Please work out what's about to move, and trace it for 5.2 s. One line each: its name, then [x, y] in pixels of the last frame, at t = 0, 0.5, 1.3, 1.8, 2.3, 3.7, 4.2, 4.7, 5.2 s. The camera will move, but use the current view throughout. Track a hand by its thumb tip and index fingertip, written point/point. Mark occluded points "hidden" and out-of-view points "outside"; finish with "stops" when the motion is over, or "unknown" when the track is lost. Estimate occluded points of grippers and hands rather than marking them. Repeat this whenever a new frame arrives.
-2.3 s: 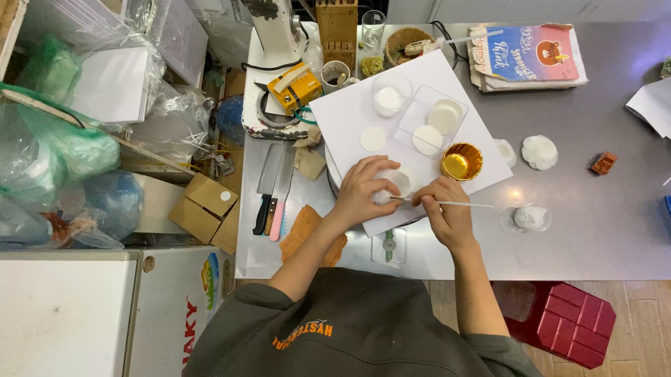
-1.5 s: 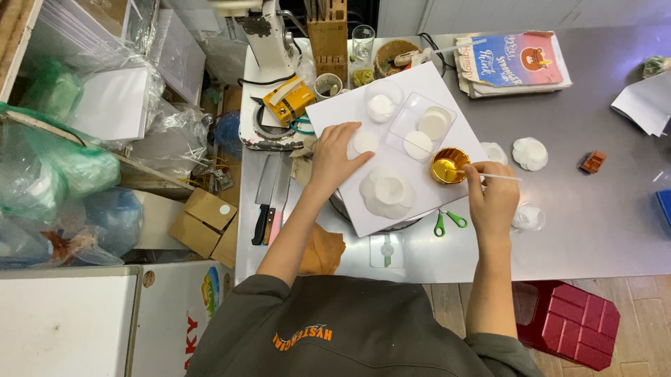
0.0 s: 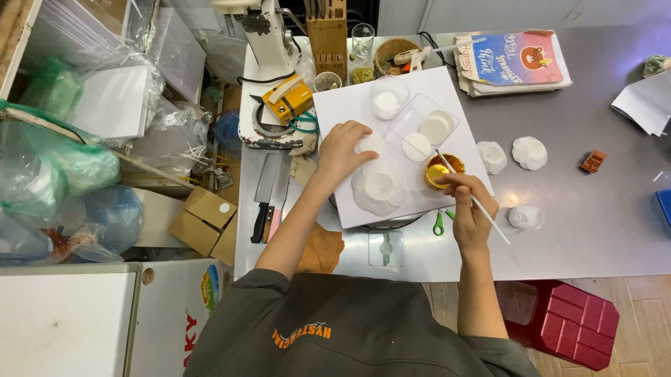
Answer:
thin white paintbrush: [473, 198] [462, 197] [420, 192] [415, 191] [411, 208] [412, 220] [410, 224] [481, 219] [477, 206]
white wafer paper disc: [370, 145] [367, 142] [387, 199] [387, 205] [386, 209] hidden hidden hidden hidden
left hand: [373, 156]/[368, 135] [368, 154]/[365, 131] [380, 217]/[389, 167] [382, 204]/[388, 166] [381, 206]/[384, 180] [381, 215]/[379, 204] [378, 215]/[372, 210] [379, 213]/[371, 209] [385, 203]/[375, 199]
right hand: [462, 184]/[448, 177] [451, 185]/[439, 179] [393, 192]/[408, 183] [389, 195]/[403, 187] [387, 205]/[405, 202] [389, 212]/[406, 217] [387, 214]/[404, 218] [470, 189]/[448, 182] [459, 182]/[449, 179]

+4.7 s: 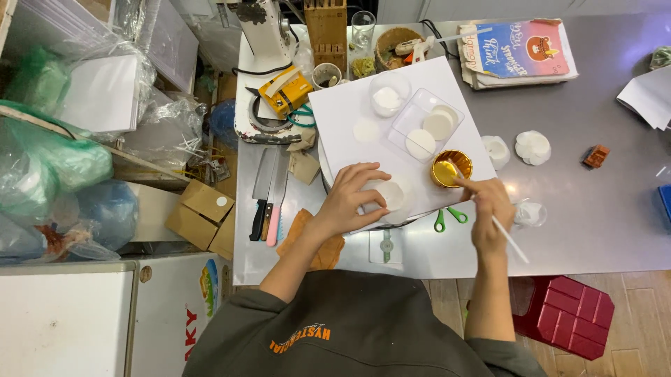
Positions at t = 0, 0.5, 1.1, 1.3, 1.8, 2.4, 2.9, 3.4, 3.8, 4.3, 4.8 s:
thin white paintbrush: [493, 219] [489, 206] [454, 223] [456, 222] [486, 163] [467, 219] [472, 219] [487, 216] [499, 211] [490, 217] [499, 206]
white paper flower on ring mold: [388, 197] [389, 186] [391, 184] [391, 184] [394, 186] [408, 182] stops
white wafer paper disc: [366, 130] [366, 130] [366, 130] [366, 130] [366, 130] [366, 130] [366, 130] [366, 130] [357, 135] [363, 134] [376, 146]
left hand: [386, 212]/[378, 208] [392, 202]/[382, 197] [393, 201]/[384, 195] [393, 201]/[384, 195] [398, 202]/[388, 196] [413, 201]/[403, 194] [415, 198]/[405, 194] [409, 202]/[404, 189] [367, 149]/[342, 118] [370, 149]/[354, 118] [368, 142]/[366, 139]
right hand: [483, 188]/[458, 180] [472, 181]/[460, 178] [439, 203]/[425, 200] [442, 202]/[427, 201] [463, 147]/[472, 159] [443, 203]/[438, 206] [449, 201]/[444, 204] [468, 197]/[456, 198] [489, 190]/[474, 191] [479, 207]/[463, 193] [491, 203]/[467, 188]

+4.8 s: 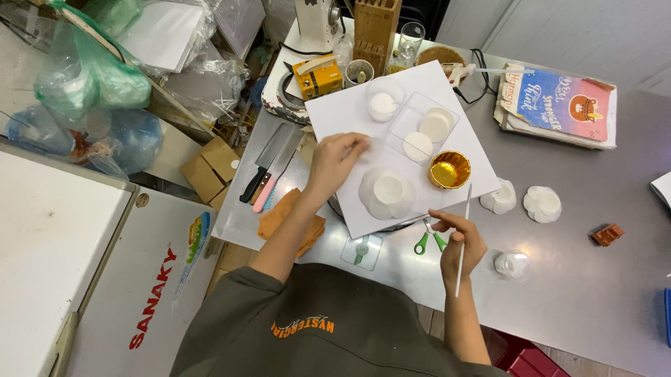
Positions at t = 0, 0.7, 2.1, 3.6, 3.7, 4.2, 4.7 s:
thin white paintbrush: [463, 241] [448, 213] [428, 215] [494, 204] [495, 193] [488, 186] [456, 233]
white paper flower on ring mold: [387, 192] [399, 200] [398, 198] stops
white wafer paper disc: [369, 148] [412, 195] [401, 208] hidden hidden hidden hidden
left hand: [365, 144]/[365, 141] [407, 211]/[400, 183] [394, 206]/[394, 187] [396, 212]/[387, 203] stops
right hand: [455, 234]/[442, 216] [421, 199]/[431, 190] [400, 212]/[409, 204] [489, 183]/[472, 174] [489, 171]/[478, 173] [474, 168]/[469, 182] [449, 220]/[427, 213]

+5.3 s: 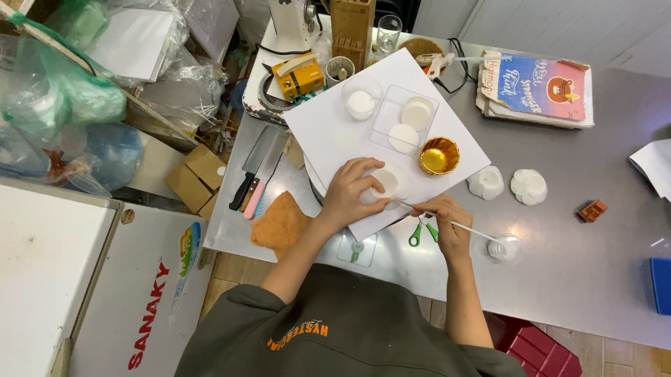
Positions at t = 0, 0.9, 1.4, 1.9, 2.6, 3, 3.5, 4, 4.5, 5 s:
thin white paintbrush: [448, 221] [452, 223] [472, 154] [440, 226] [441, 227] [439, 224] [445, 219] [452, 217] [469, 162] [445, 225]
right hand: [442, 206]/[418, 204] [432, 203]/[419, 203] [444, 139]/[447, 150] [415, 205]/[408, 206] [412, 204]/[410, 209] [410, 203]/[409, 208] [418, 195]/[416, 205] [427, 192]/[425, 202] [440, 152]/[451, 155] [425, 203]/[421, 211]

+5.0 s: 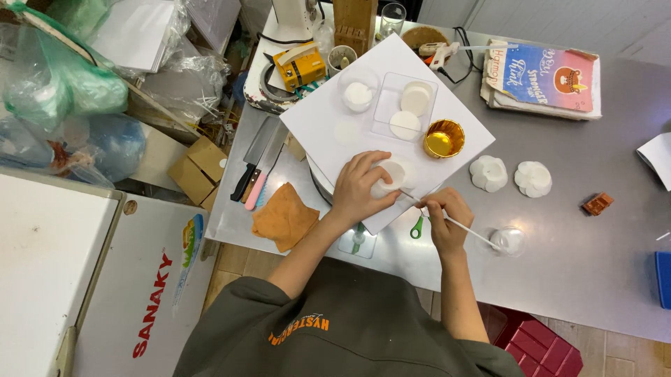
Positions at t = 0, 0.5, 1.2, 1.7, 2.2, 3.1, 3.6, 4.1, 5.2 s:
thin white paintbrush: [449, 219] [453, 219] [454, 224] [445, 228] [443, 227] [475, 157] [446, 226] [433, 233] [466, 215]
left hand: [395, 193]/[384, 183] [395, 195]/[384, 184] [403, 202]/[385, 184] [391, 198]/[387, 158] [390, 200]/[387, 153] [386, 202]/[385, 153] [383, 199]/[387, 157] [391, 200]/[386, 158] [404, 208]/[391, 163]
right hand: [429, 197]/[424, 204] [435, 196]/[434, 199] [433, 202]/[429, 206] [424, 206]/[423, 210] [421, 208]/[419, 209] [451, 146]/[456, 147] [424, 200]/[425, 203] [411, 210]/[413, 210] [449, 194]/[440, 195]

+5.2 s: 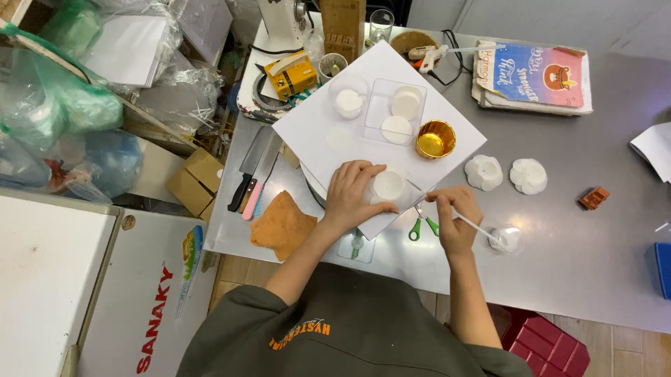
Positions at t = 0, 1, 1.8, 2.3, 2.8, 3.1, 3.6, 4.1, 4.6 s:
thin white paintbrush: [458, 215] [441, 239] [474, 239] [483, 243] [435, 202] [420, 205] [421, 203] [415, 216] [411, 221]
white paper flower on ring mold: [389, 186] [387, 184] [384, 176] [375, 186] [388, 201] [389, 205] [395, 204] [392, 213] [393, 223]
left hand: [397, 211]/[382, 167] [399, 209]/[383, 167] [395, 191]/[384, 151] [347, 160]/[385, 160] [360, 167]/[407, 170] [359, 171]/[408, 176] [382, 199]/[379, 172] [381, 201]/[388, 181] [387, 205]/[392, 186]
right hand: [440, 195]/[432, 196] [424, 217]/[420, 218] [465, 219]/[452, 219] [472, 220]/[460, 217] [411, 194]/[416, 187] [399, 197]/[402, 189] [407, 197]/[407, 188] [406, 212]/[401, 199] [401, 217]/[395, 204]

